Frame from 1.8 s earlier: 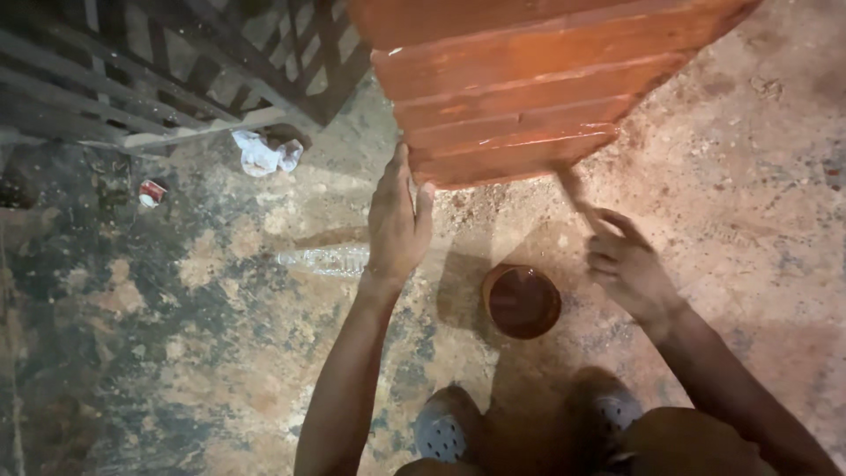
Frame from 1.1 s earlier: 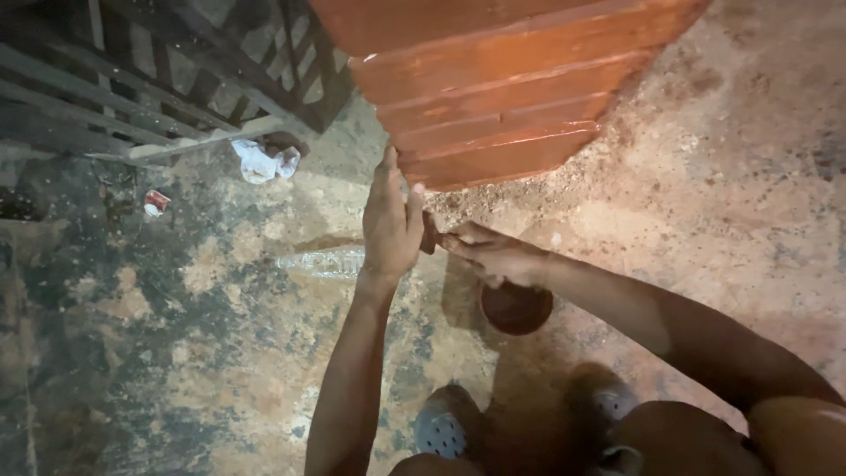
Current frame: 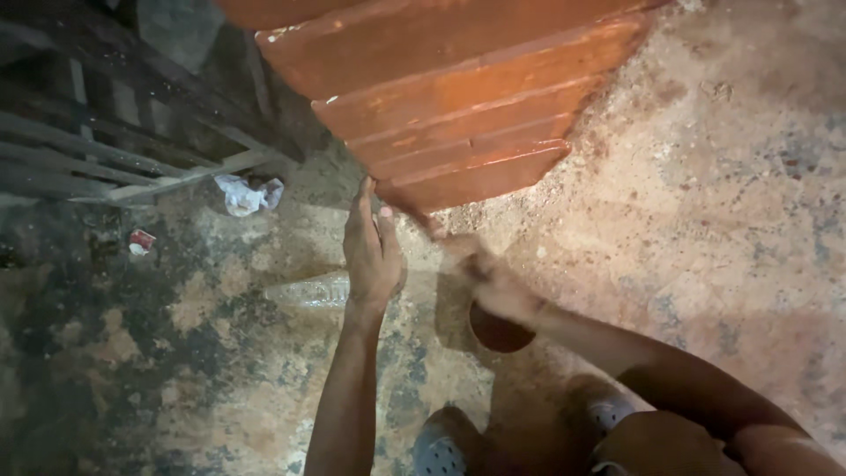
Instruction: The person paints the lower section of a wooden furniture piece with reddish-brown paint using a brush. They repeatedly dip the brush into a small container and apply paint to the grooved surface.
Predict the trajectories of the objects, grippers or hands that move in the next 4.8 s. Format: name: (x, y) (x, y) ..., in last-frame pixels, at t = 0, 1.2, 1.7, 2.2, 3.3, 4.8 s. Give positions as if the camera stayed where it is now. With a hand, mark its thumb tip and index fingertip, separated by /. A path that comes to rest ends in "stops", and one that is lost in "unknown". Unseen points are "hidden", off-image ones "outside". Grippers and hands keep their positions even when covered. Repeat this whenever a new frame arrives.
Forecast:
wooden-handled paintbrush: (420, 219) (593, 178) (483, 196) (584, 172) (678, 149) (525, 168)
right hand: (467, 279)/(443, 246) (613, 252)/(605, 210) (511, 264)/(496, 255) (598, 247)/(604, 203) (687, 228)/(682, 203) (553, 250)/(535, 222)

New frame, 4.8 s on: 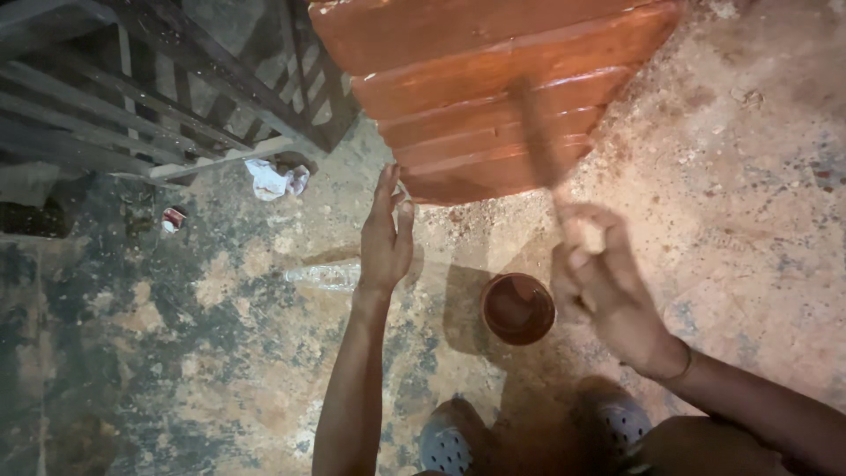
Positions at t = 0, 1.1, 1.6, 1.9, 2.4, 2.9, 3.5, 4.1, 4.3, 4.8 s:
wooden-handled paintbrush: (547, 165) (456, 215) (504, 141) (480, 242) (609, 136) (522, 222) (774, 109) (602, 214) (560, 209) (534, 192)
right hand: (573, 246)/(556, 219) (491, 267)/(472, 237) (524, 257)/(517, 213) (486, 277)/(477, 255) (622, 272)/(616, 216) (539, 268)/(529, 258) (716, 261)/(751, 212) (602, 262)/(611, 251) (561, 249)/(552, 240) (558, 252)/(555, 216)

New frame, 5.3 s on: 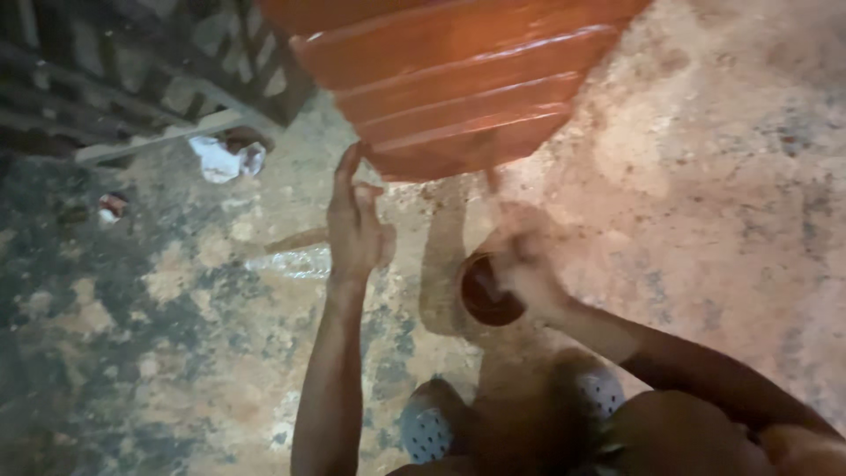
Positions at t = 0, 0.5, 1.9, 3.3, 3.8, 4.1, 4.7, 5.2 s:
wooden-handled paintbrush: (494, 185) (561, 178) (499, 214) (414, 224) (389, 222) (434, 210) (365, 233) (450, 205)
left hand: (366, 184)/(355, 146) (362, 186)/(356, 146) (364, 188)/(358, 153) (429, 266)/(430, 256) (409, 256)/(392, 230) (454, 246)/(438, 220) (392, 261)/(364, 241) (451, 239)/(445, 215)
right hand: (503, 243)/(515, 212) (580, 230)/(575, 188) (544, 256)/(541, 219) (544, 231)/(531, 171) (540, 213)/(547, 183) (542, 208)/(553, 187) stops

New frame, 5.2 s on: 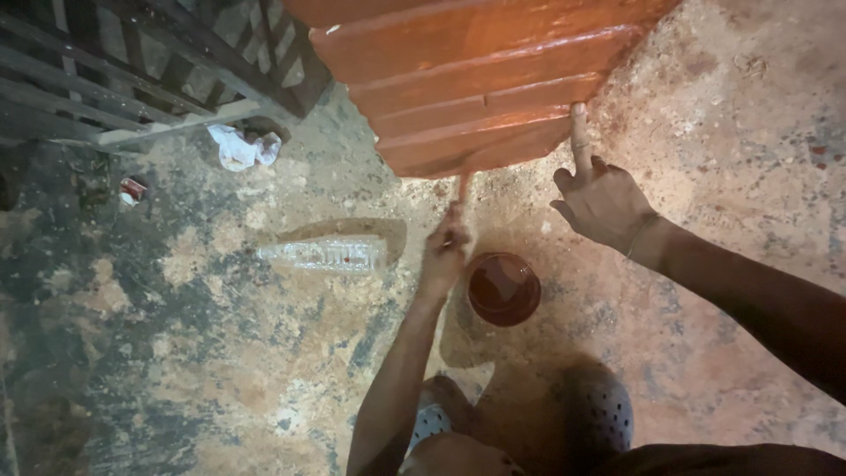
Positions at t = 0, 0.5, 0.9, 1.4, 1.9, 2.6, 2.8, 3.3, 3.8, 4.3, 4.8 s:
wooden-handled paintbrush: (461, 194) (446, 202) (403, 208) (455, 201) (393, 212) (471, 198) (487, 184) (535, 272) (498, 282) (521, 288) (516, 278)
left hand: (460, 230)/(455, 204) (459, 241)/(452, 211) (416, 244)/(404, 214) (459, 228)/(453, 206) (417, 248)/(402, 224) (480, 246)/(465, 216) (509, 250)/(488, 215) (418, 259)/(423, 239) (428, 263)/(432, 248) (423, 266)/(429, 252) (429, 267)/(436, 254)
right hand: (556, 201)/(575, 184) (554, 202)/(575, 182) (556, 203)/(576, 183) (556, 205)/(577, 184) (557, 209)/(575, 189) (550, 205)/(556, 177) (511, 254)/(500, 233) (594, 268)/(552, 252) (505, 309)/(507, 292) (570, 284)/(551, 281) (551, 275)/(519, 262)

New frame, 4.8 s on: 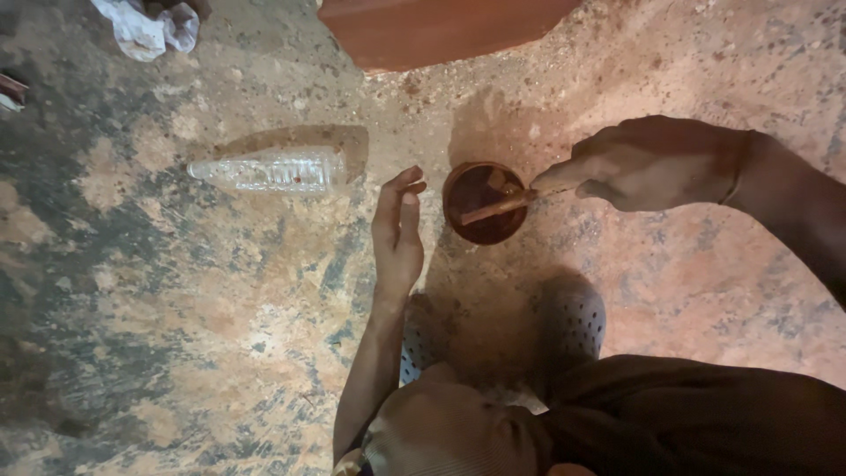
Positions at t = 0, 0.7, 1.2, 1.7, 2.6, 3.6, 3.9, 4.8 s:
wooden-handled paintbrush: (516, 201) (514, 198) (516, 202) (531, 225) outside hidden hidden hidden
left hand: (408, 193)/(416, 172) (412, 196)/(419, 174) (411, 197)/(417, 175) (407, 213)/(412, 189) unknown
right hand: (559, 198)/(519, 180) (586, 192)/(529, 176) (574, 199)/(534, 179) (606, 217)/(554, 204) outside outside outside unknown

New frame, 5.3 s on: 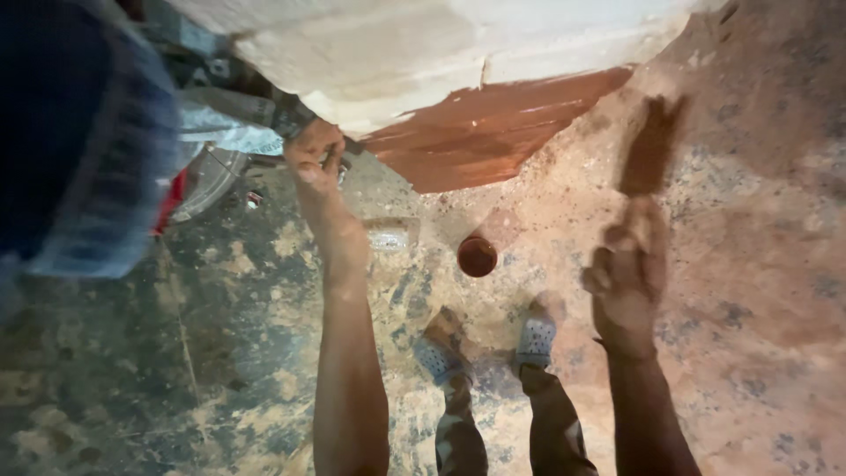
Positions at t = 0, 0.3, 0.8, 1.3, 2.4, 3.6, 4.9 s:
wooden-handled paintbrush: (648, 169) (533, 163) (592, 143) (361, 220) (491, 169) (554, 154) (501, 180)
left hand: (296, 171)/(316, 129) (310, 178)/(342, 157) (320, 194)/(342, 148) (296, 210)/(291, 189) (329, 226)/(313, 186) (341, 223)/(332, 158) (375, 221)/(362, 160)
right hand: (619, 243)/(640, 207) (544, 249)/(527, 219) (580, 224)/(598, 182) (398, 266)/(387, 227) (491, 237)/(497, 201) (533, 217)/(531, 198) (499, 235)/(496, 221)

